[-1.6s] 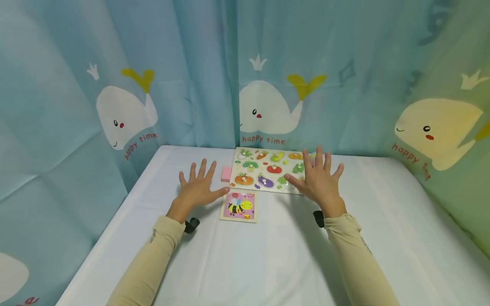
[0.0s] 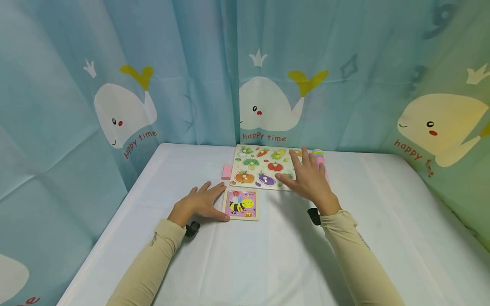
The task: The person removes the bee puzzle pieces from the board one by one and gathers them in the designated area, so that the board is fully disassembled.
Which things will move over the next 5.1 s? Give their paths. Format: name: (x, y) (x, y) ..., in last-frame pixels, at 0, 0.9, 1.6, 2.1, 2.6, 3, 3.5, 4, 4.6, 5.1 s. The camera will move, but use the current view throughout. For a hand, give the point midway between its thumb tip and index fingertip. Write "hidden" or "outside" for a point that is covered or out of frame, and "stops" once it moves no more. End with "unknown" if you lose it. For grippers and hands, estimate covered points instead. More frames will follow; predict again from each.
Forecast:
right hand: (294, 164) (268, 177) (248, 188) (240, 192) stops

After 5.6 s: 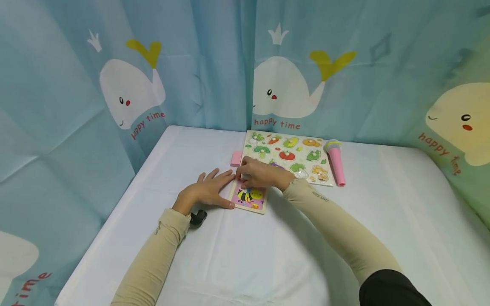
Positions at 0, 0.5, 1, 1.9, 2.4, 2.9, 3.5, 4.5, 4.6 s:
pink corner jigsaw piece: (240, 183) (240, 183) (242, 182) (240, 180) (241, 180) (243, 178) (251, 175) (276, 173) (280, 171)
right hand: (248, 185) (248, 183) (250, 178) (252, 178) (253, 177) (255, 175) (264, 170) (290, 169) (294, 168)

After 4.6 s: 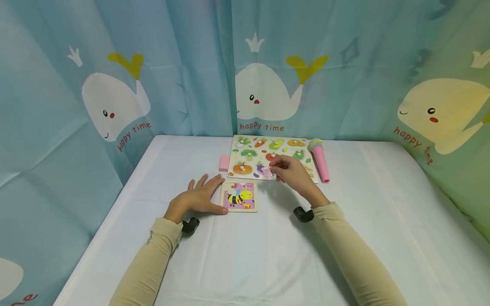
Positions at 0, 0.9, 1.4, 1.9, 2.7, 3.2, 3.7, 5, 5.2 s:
pink corner jigsaw piece: (266, 172) (300, 167) (312, 170) (328, 173) (346, 175) (351, 181) stops
right hand: (279, 168) (313, 163) (326, 166) (340, 169) (360, 172) (364, 177) (365, 175) (304, 166) (293, 167)

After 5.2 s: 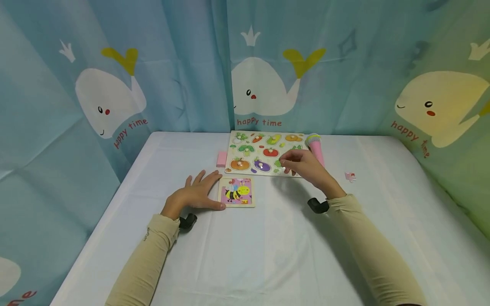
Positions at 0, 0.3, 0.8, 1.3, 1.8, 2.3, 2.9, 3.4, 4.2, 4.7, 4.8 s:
pink edge jigsaw piece: (237, 182) (237, 182) (237, 182) (237, 182) (237, 182) (235, 182) (235, 181) (234, 180) (236, 177) (250, 169) (254, 168)
right hand: (290, 163) (275, 164) (251, 173) (245, 180) (242, 183) (243, 184) (243, 185) (243, 181) (251, 175) (263, 168) (267, 167)

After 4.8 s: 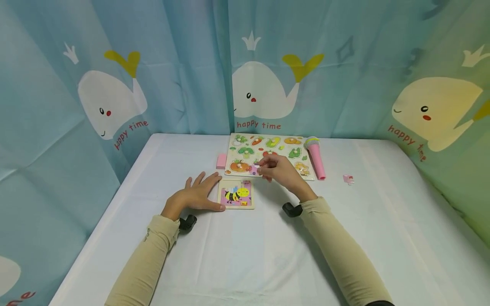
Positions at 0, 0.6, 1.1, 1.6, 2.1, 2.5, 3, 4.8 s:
pink edge jigsaw piece: (254, 170) (271, 166) (285, 164) (303, 160) (319, 159) (330, 160) (344, 165) hidden
right hand: (266, 169) (285, 165) (300, 163) (317, 159) (334, 156) (345, 158) (359, 162) unknown

